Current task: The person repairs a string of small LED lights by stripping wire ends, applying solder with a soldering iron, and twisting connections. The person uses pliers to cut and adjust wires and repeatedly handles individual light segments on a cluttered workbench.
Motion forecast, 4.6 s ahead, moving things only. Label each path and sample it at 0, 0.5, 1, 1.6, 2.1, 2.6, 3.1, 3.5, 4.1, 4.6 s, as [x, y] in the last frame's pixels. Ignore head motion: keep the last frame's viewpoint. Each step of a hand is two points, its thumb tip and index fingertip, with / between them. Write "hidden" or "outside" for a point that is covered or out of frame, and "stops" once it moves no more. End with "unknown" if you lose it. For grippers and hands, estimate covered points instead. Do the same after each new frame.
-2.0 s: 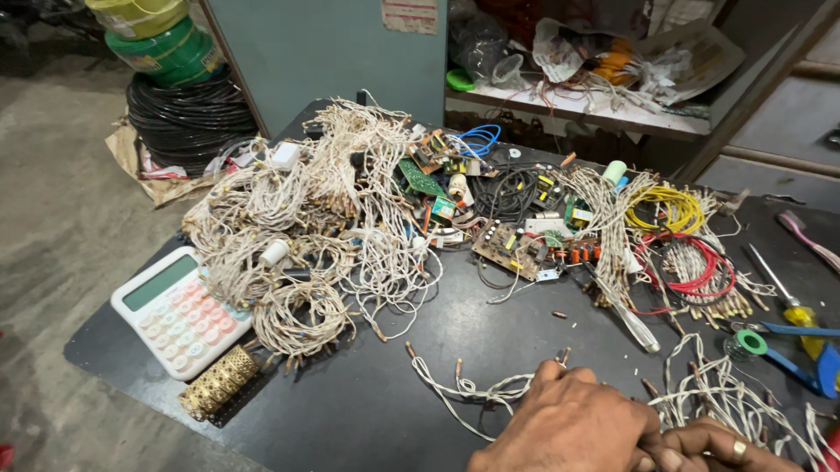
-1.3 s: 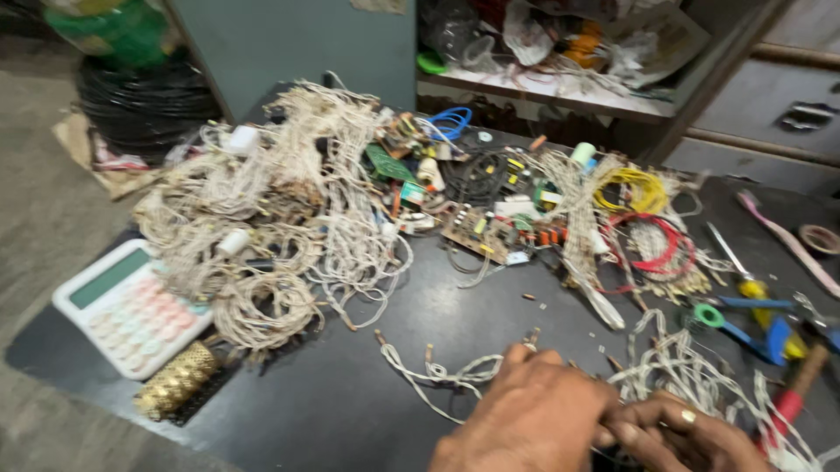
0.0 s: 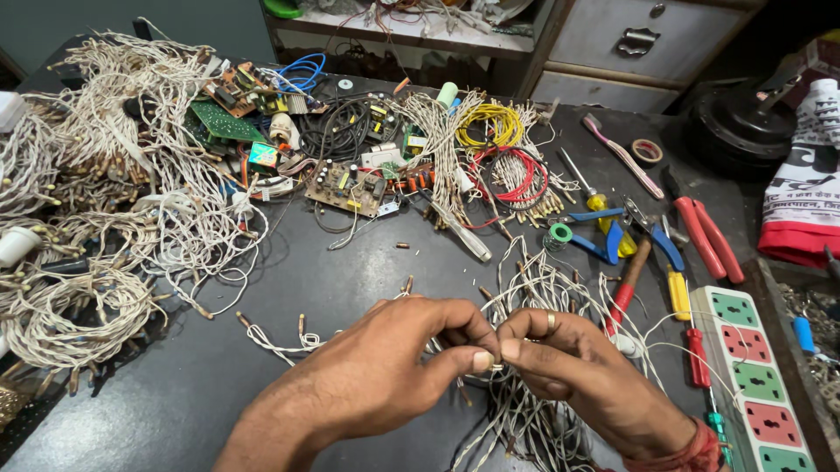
white LED light string: [518, 380] [522, 381] [507, 342] [532, 322] [532, 314] [527, 324] [509, 330] [501, 318] [517, 306] [520, 305]
slim blue-handled cutting pliers: [600, 232] [600, 232] [600, 232] [600, 232] [591, 239] [638, 267] [571, 304] [562, 311] [528, 331] [524, 333]
left hand: [483, 366]/[483, 350] [493, 362]/[495, 349] [452, 286]/[446, 278] [449, 276]/[448, 269] [461, 278]/[458, 269] [462, 277]/[461, 263] [474, 281]/[472, 272] [472, 277]/[471, 266] [483, 289]/[482, 278] [483, 295]/[484, 280]
right hand: [515, 349]/[504, 356] [525, 345]/[515, 354] [542, 309]/[528, 309] [661, 237]/[673, 231] [595, 234]/[588, 212] [648, 264]/[644, 263] [572, 295]/[564, 288] [545, 304]/[540, 298] [482, 342]/[496, 330] [481, 344]/[482, 306]

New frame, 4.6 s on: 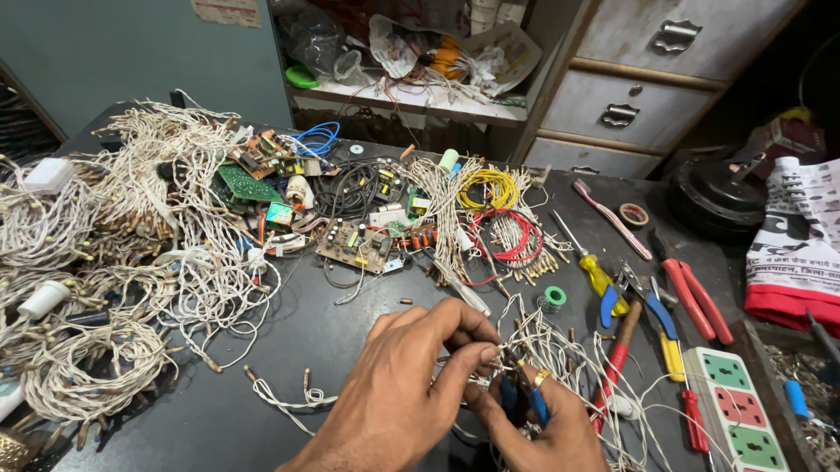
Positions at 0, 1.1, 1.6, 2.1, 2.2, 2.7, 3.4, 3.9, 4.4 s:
white LED light string: [512, 364] [485, 376] [520, 364] [526, 362] [526, 362] [526, 359] [498, 393] [529, 363] [486, 377]
slim blue-handled cutting pliers: [520, 389] [538, 371] [507, 380] [505, 380] [505, 382] [514, 374] [560, 355] [498, 377] [540, 354]
left hand: [478, 354]/[479, 339] [449, 318]/[442, 309] [466, 326]/[455, 320] [467, 334]/[459, 324] [468, 332]/[457, 324] [468, 328]/[462, 324] [442, 326]/[437, 313] [456, 335]/[448, 324] [463, 337]/[454, 326]
right hand: [478, 401]/[479, 362] [493, 375]/[509, 396] [473, 388]/[498, 370] [470, 388]/[495, 371] [470, 386]/[493, 372] [485, 383]/[501, 413] [518, 353]/[528, 382] [471, 394]/[467, 387] [504, 354]/[493, 351]

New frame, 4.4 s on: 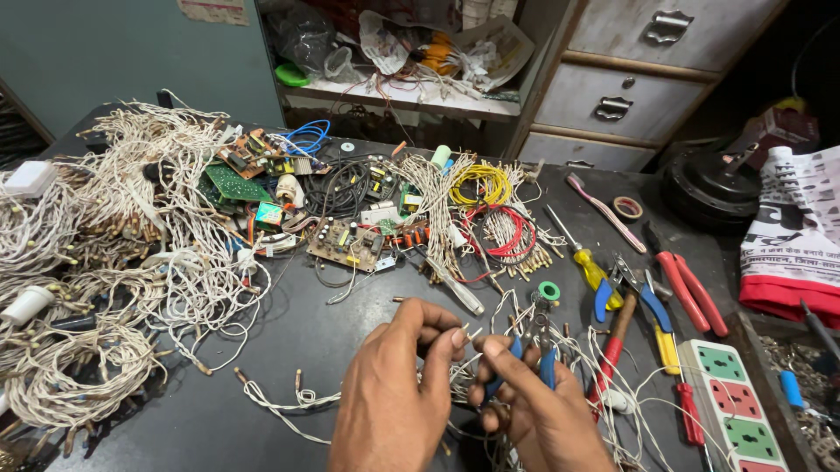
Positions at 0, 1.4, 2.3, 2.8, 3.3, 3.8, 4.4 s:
white LED light string: [479, 374] [484, 392] [482, 396] [482, 398] [482, 401] [494, 402] [485, 404]
slim blue-handled cutting pliers: [533, 349] [533, 349] [534, 349] [535, 348] [537, 344] [570, 335] [541, 344]
left hand: [455, 333]/[445, 322] [468, 335]/[461, 338] [461, 341]/[459, 337] [460, 342]/[458, 336] [457, 332]/[448, 321] stops
right hand: [497, 350]/[486, 347] [487, 363]/[482, 357] [489, 368]/[484, 356] [487, 366]/[486, 357] [487, 361]/[478, 356] [530, 331]/[518, 331] [491, 354]/[486, 349]

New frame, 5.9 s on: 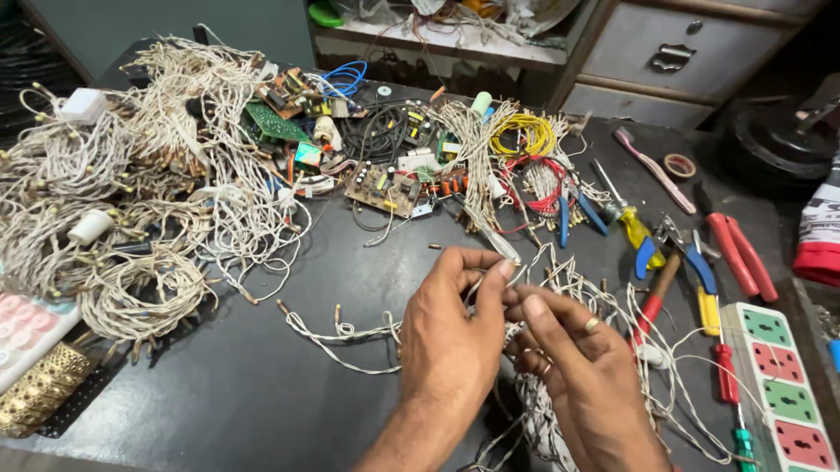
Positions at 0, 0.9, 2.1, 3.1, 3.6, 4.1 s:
white LED light string: [518, 361] [520, 371] [509, 329] [517, 340] [511, 337] [511, 331]
left hand: [503, 268]/[493, 272] [504, 276]/[498, 282] [469, 259]/[446, 249] [509, 292]/[500, 282] [505, 304]/[504, 281] [492, 310]/[507, 300]
right hand: [543, 314]/[523, 299] [532, 301]/[525, 293] [557, 296]/[547, 297] [536, 299]/[530, 297] [527, 305]/[522, 302] [525, 304]/[517, 304]

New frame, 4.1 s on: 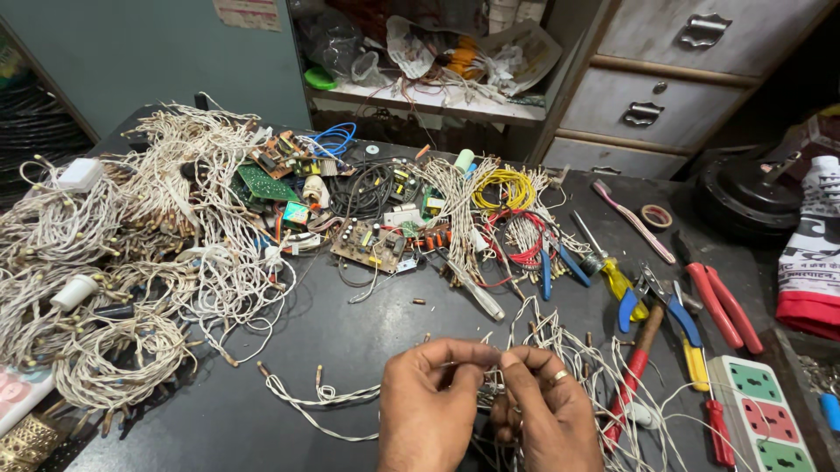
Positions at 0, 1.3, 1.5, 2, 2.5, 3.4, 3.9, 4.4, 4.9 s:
white LED light string: [496, 391] [539, 408] [538, 404] [535, 413] [515, 407] [511, 413] [512, 416] [514, 418] [526, 417]
wire stripper with curved blue handles: [656, 302] [656, 302] [645, 290] [690, 356] [562, 386] [540, 381] [533, 378] [537, 377] [580, 359]
left hand: [474, 369]/[490, 359] [498, 360]/[491, 329] [496, 362]/[492, 336] [498, 355]/[489, 330] [487, 350]/[479, 323] [499, 361]/[497, 327] [500, 367]/[500, 337] [501, 370]/[502, 345] [498, 370]/[503, 343]
right hand: [509, 361]/[502, 360] [632, 284]/[681, 281] [613, 304]/[663, 291] [692, 335]/[660, 326] [540, 375]/[535, 366] [543, 404]/[541, 349] [538, 408]/[539, 332] [539, 402]/[539, 346] [570, 405]/[563, 375]

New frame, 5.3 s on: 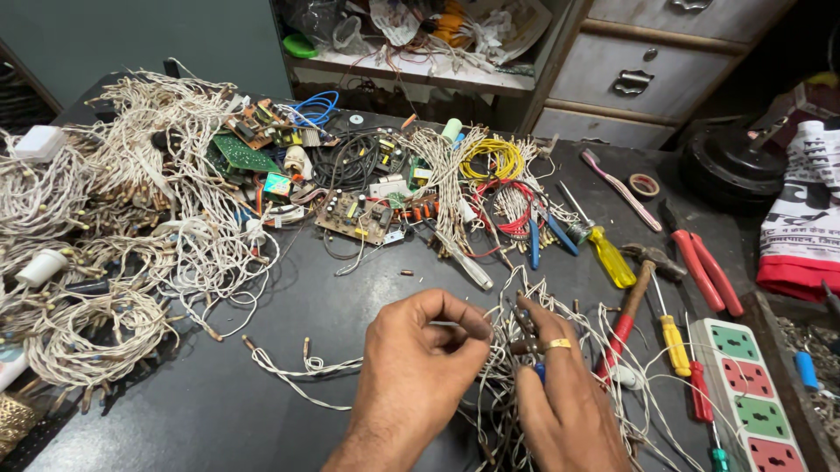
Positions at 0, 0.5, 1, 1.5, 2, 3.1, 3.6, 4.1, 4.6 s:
wire stripper with curved blue handles: [529, 344] [514, 347] [521, 343] [525, 340] [558, 325] [554, 341] [521, 341] [514, 342] [511, 344]
left hand: [481, 343]/[477, 337] [480, 340]/[467, 332] [484, 333]/[477, 320] [488, 317]/[485, 310] [484, 308]/[474, 313] [482, 319]/[476, 315] [473, 304]/[471, 301] [481, 308]/[476, 306] [480, 309]/[473, 303]
right hand: [534, 373]/[532, 302] [520, 377]/[523, 294] [525, 367]/[529, 330] [528, 363]/[535, 308] [542, 367]/[544, 351] [512, 335]/[504, 339] [517, 370]/[514, 324] [517, 373]/[526, 306] [513, 365]/[521, 315]

